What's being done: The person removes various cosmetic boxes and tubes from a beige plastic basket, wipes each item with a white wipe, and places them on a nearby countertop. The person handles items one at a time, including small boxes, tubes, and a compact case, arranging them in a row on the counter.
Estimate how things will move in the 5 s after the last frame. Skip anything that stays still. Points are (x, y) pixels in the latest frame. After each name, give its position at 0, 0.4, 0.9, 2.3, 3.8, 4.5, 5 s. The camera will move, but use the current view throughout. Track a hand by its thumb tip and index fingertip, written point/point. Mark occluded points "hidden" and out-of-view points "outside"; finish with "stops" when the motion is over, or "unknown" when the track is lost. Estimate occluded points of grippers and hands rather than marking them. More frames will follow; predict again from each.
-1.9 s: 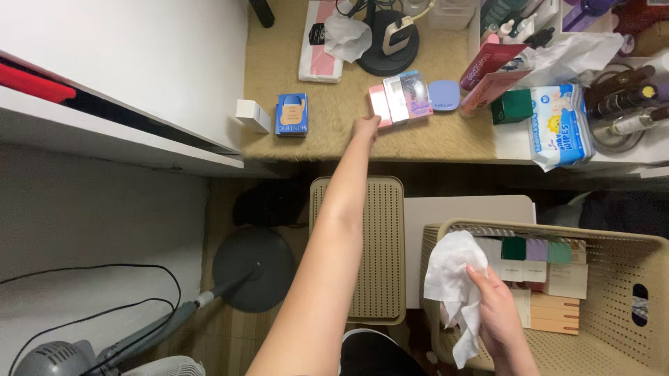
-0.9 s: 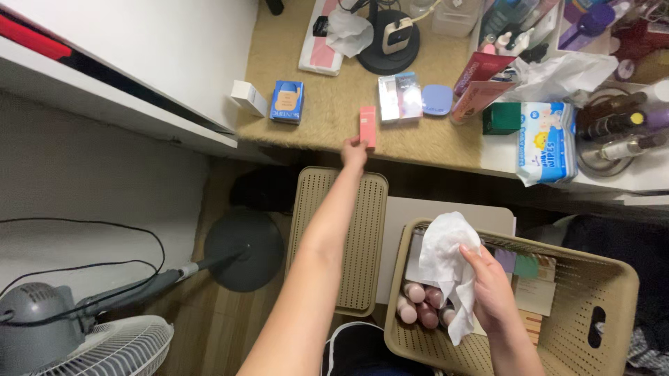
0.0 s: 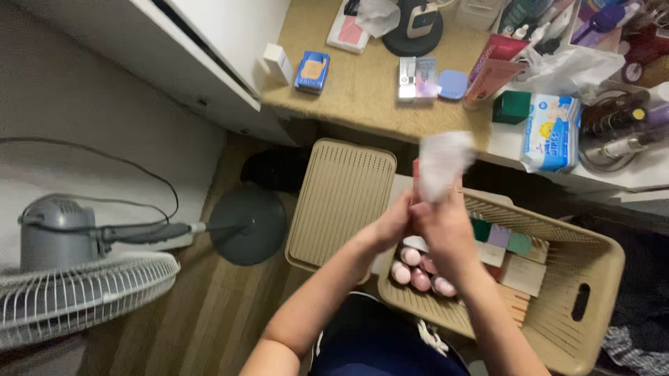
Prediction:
white wipe: (443, 163) (435, 221) (429, 286) (315, 164) (566, 189) outside (636, 253)
coral pink cosmetic box: (417, 175) (426, 196) (438, 226) hidden (504, 208) (578, 294) (552, 237)
left hand: (415, 196)/(435, 192) (437, 236)/(451, 229) (431, 247)/(455, 243) (327, 202)/(342, 174) (499, 220)/(501, 188) (575, 282)/(578, 251) (557, 259)/(560, 221)
right hand: (426, 216)/(435, 192) (420, 280)/(447, 224) (437, 333)/(445, 277) (306, 205)/(322, 152) (503, 262)/(548, 212) (647, 298)/(654, 244) (642, 330)/(629, 258)

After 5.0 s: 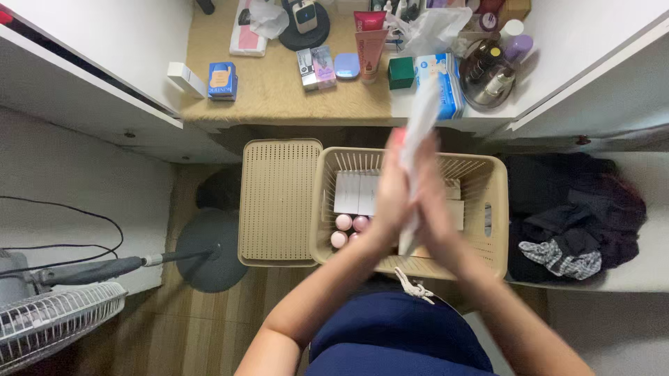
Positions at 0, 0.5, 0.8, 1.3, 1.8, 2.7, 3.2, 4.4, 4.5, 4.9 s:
white wipe: (420, 123) (381, 127) (348, 102) (320, 109) (361, 60) (383, 155) (374, 169) (263, 168) (259, 159) (273, 162)
coral pink cosmetic box: (398, 146) (362, 139) (345, 135) (317, 130) (341, 137) (405, 192) (415, 200) (252, 145) (250, 138) (229, 73)
left hand: (404, 162)/(403, 132) (361, 153)/(349, 119) (332, 144)/(341, 112) (302, 140)/(316, 120) (315, 145)/(334, 117) (401, 219)/(392, 166) (426, 255)/(382, 180) (248, 181)/(221, 115) (241, 174)/(223, 110) (220, 97)/(223, 50)
right hand: (432, 178)/(432, 134) (364, 189)/(383, 131) (324, 177)/(351, 125) (292, 172)/(315, 123) (345, 149)/(356, 101) (415, 159)/(411, 166) (418, 179)/(398, 171) (249, 154)/(261, 152) (247, 143)/(258, 144) (281, 152)/(283, 151)

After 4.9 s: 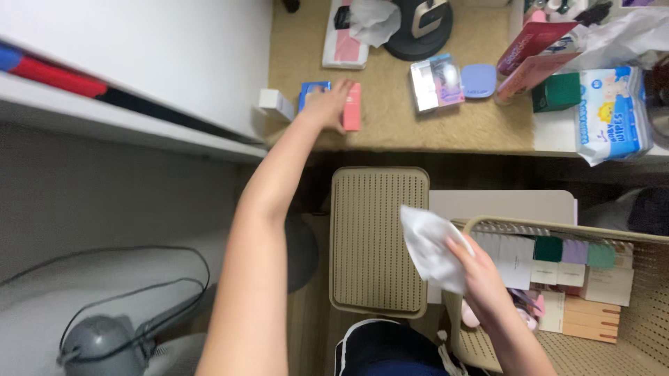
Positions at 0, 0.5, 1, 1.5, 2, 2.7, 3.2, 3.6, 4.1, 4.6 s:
white wipe: (434, 249) (447, 247) (497, 279) (543, 280) (657, 318) outside (660, 372) (592, 337) (495, 303) (428, 232)
shiny silver cosmetic box: (423, 86) (423, 86) (421, 93) (503, 243) (561, 285) (527, 262) (505, 257) (486, 252) (495, 299) (439, 269)
left hand: (341, 137)/(350, 81) (357, 128)/(360, 70) (421, 121)/(427, 63) (512, 312)/(573, 242) (619, 326)/(604, 274) (615, 328)/(590, 291) (569, 327)/(554, 296) (524, 319)/(515, 286) (525, 353)/(467, 289) (410, 354)/(409, 286)
right hand: (453, 242)/(443, 230) (468, 240)/(454, 233) (535, 286)/(520, 273) (572, 262)/(534, 250) (648, 333)/(621, 307) outside outside/(650, 354) outside/(595, 325) (524, 316)/(510, 298) (445, 289)/(427, 255)

